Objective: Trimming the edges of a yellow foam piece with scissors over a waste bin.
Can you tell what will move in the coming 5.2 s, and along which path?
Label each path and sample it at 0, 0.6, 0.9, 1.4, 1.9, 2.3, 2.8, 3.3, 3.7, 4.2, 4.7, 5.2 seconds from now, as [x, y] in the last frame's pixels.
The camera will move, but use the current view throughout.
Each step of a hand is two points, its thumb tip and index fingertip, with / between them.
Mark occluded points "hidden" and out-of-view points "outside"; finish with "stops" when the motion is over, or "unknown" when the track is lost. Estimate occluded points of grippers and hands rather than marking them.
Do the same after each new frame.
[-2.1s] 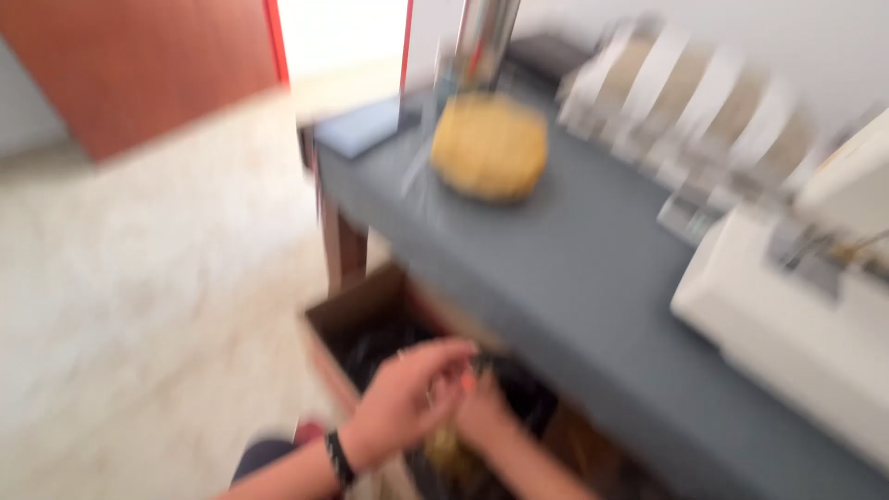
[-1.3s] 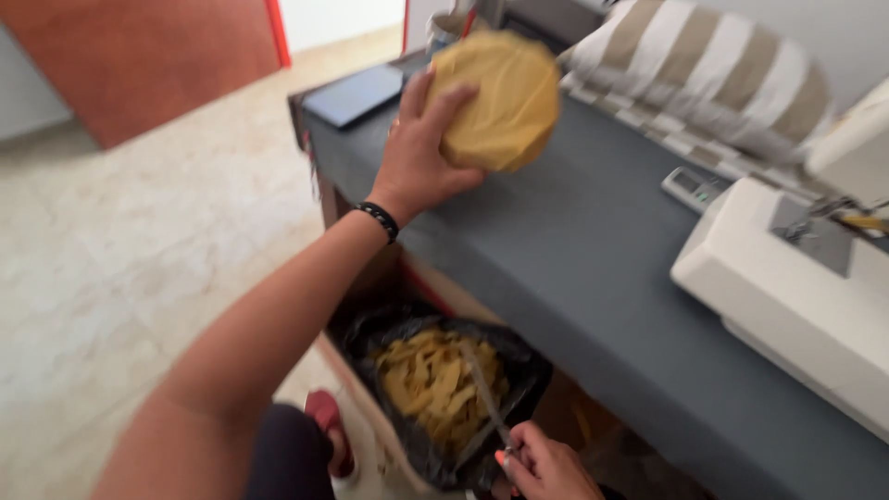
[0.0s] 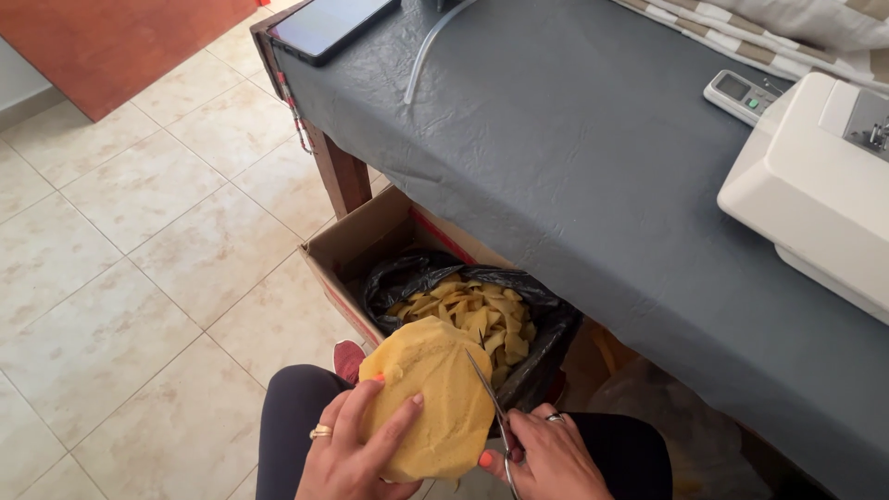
round yellow foam piece: [428, 399] [427, 397] [423, 397] [427, 403] [422, 401] [426, 399] [425, 402] [428, 408] [428, 404] [422, 400] [417, 418] [420, 406]
metal scissors: [499, 414] [498, 411] [514, 412] [495, 413] [513, 413] [495, 415] [504, 409] [512, 426] [498, 416] [502, 413] [504, 425] [496, 422]
left hand: [417, 459]/[417, 403] [425, 462]/[412, 395] [412, 461]/[407, 393] [415, 463]/[414, 403] [396, 472]/[400, 403] [401, 466]/[403, 406] [393, 468]/[403, 405] [396, 475]/[401, 412] [395, 468]/[404, 409] [400, 429]/[375, 375] [385, 429]/[373, 365] [386, 413]/[378, 362]
right hand: [478, 458]/[520, 453] [480, 445]/[518, 467] [500, 455]/[530, 448] [478, 448]/[518, 453] [496, 451]/[533, 449] [478, 444]/[518, 451] [496, 440]/[510, 467] [496, 462]/[520, 456] [476, 446]/[503, 460] [485, 443]/[506, 461] [485, 465]/[512, 448] [474, 451]/[508, 465]

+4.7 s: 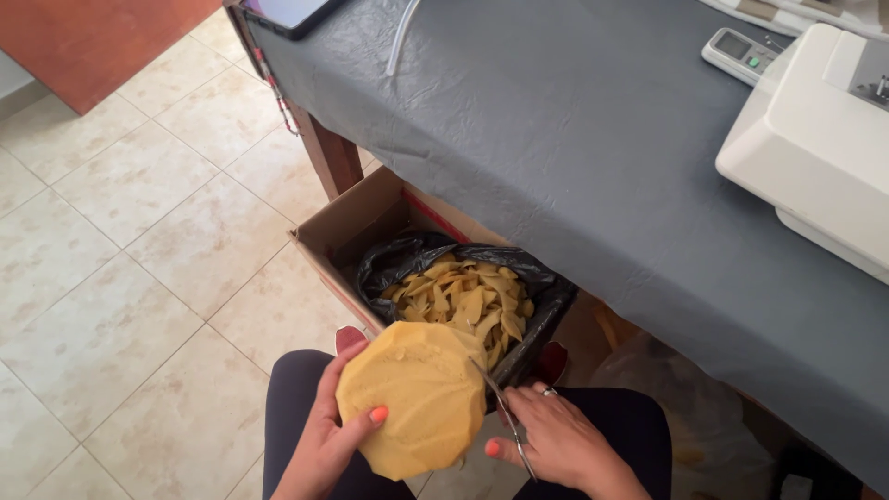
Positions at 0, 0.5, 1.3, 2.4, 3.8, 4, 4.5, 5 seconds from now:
metal scissors: [501, 403] [494, 400] [491, 392] [500, 407] [498, 393] [502, 393] [517, 381] [503, 406]
left hand: [380, 411]/[366, 348] [380, 395]/[372, 345] [399, 411]/[373, 356] [384, 402]/[371, 350] [389, 414]/[377, 355] [394, 400]/[389, 350] [388, 389]/[379, 331] [386, 413]/[379, 351]
right hand: [482, 443]/[510, 425] [472, 430]/[507, 442] [468, 440]/[517, 429] [476, 450]/[512, 431] [481, 444]/[529, 420] [480, 430]/[531, 416] [514, 410]/[531, 427] [491, 457]/[528, 435]

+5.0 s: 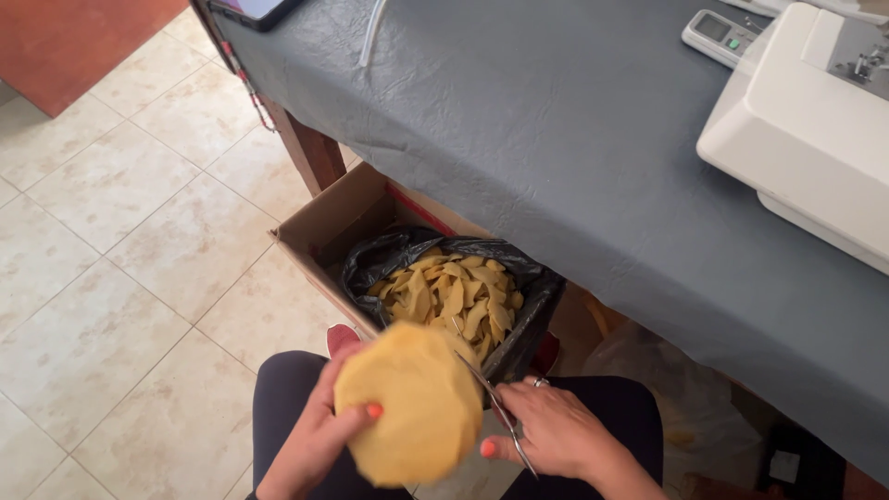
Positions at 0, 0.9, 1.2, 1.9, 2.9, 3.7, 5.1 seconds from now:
round yellow foam piece: [408, 404] [405, 387] [407, 381] [408, 398] [418, 389] [399, 380] [406, 378]
left hand: [375, 410]/[366, 348] [367, 389]/[364, 339] [376, 384]/[380, 341] [377, 404]/[372, 344] [399, 399]/[385, 348] [369, 386]/[355, 337] [370, 384]/[370, 337]
right hand: [481, 450]/[519, 426] [470, 447]/[505, 428] [462, 427]/[499, 428] [475, 445]/[515, 416] [470, 435]/[519, 405] [483, 434]/[520, 417] [463, 428]/[500, 427]

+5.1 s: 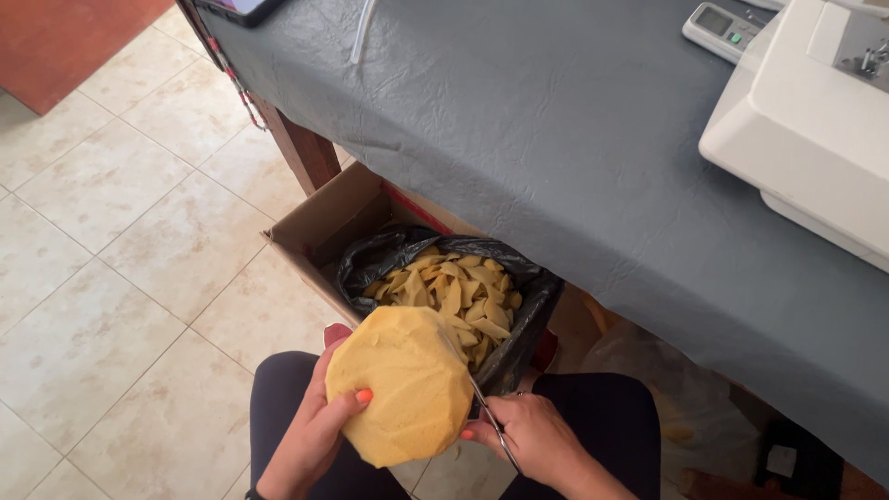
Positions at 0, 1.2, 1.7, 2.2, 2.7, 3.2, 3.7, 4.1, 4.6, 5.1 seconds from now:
round yellow foam piece: [400, 385] [391, 381] [403, 400] [407, 393] [400, 400] [399, 410] [402, 406] [391, 400] [384, 401] [397, 403]
metal scissors: [481, 400] [487, 390] [484, 396] [484, 393] [488, 393] [482, 416] [480, 407] [490, 391] [480, 416] [472, 418]
left hand: [364, 392]/[363, 343] [352, 385]/[350, 334] [373, 413]/[366, 353] [378, 399]/[377, 342] [376, 397]/[365, 353] [366, 398]/[371, 356] [375, 388]/[379, 352] [358, 389]/[362, 348] [337, 388]/[353, 359] [359, 399]/[367, 361]
right hand: [460, 434]/[497, 432] [466, 425]/[500, 443] [466, 454]/[512, 423] [469, 432]/[521, 424] [480, 433]/[506, 442] [466, 473]/[502, 440] [461, 448]/[504, 442] [482, 431]/[503, 445] [471, 472]/[515, 455] [452, 464]/[484, 450]

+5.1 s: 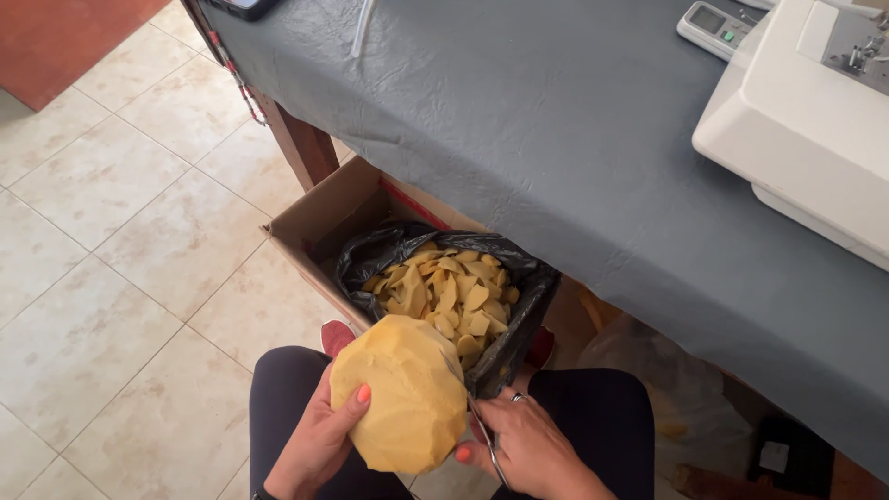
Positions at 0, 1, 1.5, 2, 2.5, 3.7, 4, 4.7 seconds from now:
round yellow foam piece: [400, 394] [398, 387] [401, 393] [398, 393] [404, 387] [416, 389] [422, 389] [411, 399]
metal scissors: [474, 410] [485, 405] [478, 399] [484, 387] [487, 399] [488, 379] [496, 384] [486, 393]
left hand: [362, 390]/[370, 354] [373, 401]/[351, 335] [359, 377]/[351, 354] [366, 376]/[374, 325] [376, 390]/[356, 346] [395, 387]/[394, 331] [403, 378]/[397, 326] [385, 408]/[373, 347]
right hand: [454, 454]/[485, 441] [466, 459]/[506, 432] [459, 435]/[499, 431] [467, 426]/[486, 436] [469, 454]/[508, 423] [474, 425]/[517, 402] [482, 419]/[529, 409] [466, 451]/[512, 419]

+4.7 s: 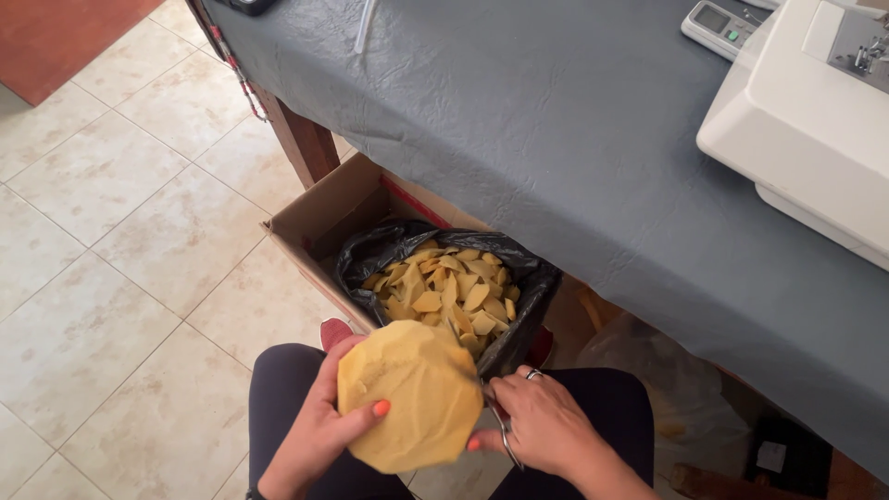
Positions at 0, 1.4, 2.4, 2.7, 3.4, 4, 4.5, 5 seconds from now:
round yellow foam piece: [410, 396] [400, 396] [413, 404] [413, 407] [388, 371] [393, 412] [404, 402] [400, 397]
metal scissors: [485, 390] [489, 380] [483, 405] [484, 403] [510, 372] [513, 393] [487, 386] [491, 373]
left hand: [384, 405]/[373, 344] [378, 403]/[363, 341] [387, 402]/[386, 333] [384, 392]/[392, 332] [358, 393]/[330, 318] [367, 448]/[339, 355] [381, 427]/[366, 351] [379, 405]/[362, 342]
right hand: [465, 449]/[510, 417] [474, 426]/[512, 420] [472, 436]/[513, 434] [473, 433]/[513, 433] [493, 415]/[504, 421] [490, 433]/[521, 422] [468, 426]/[519, 416] [484, 411]/[496, 428]

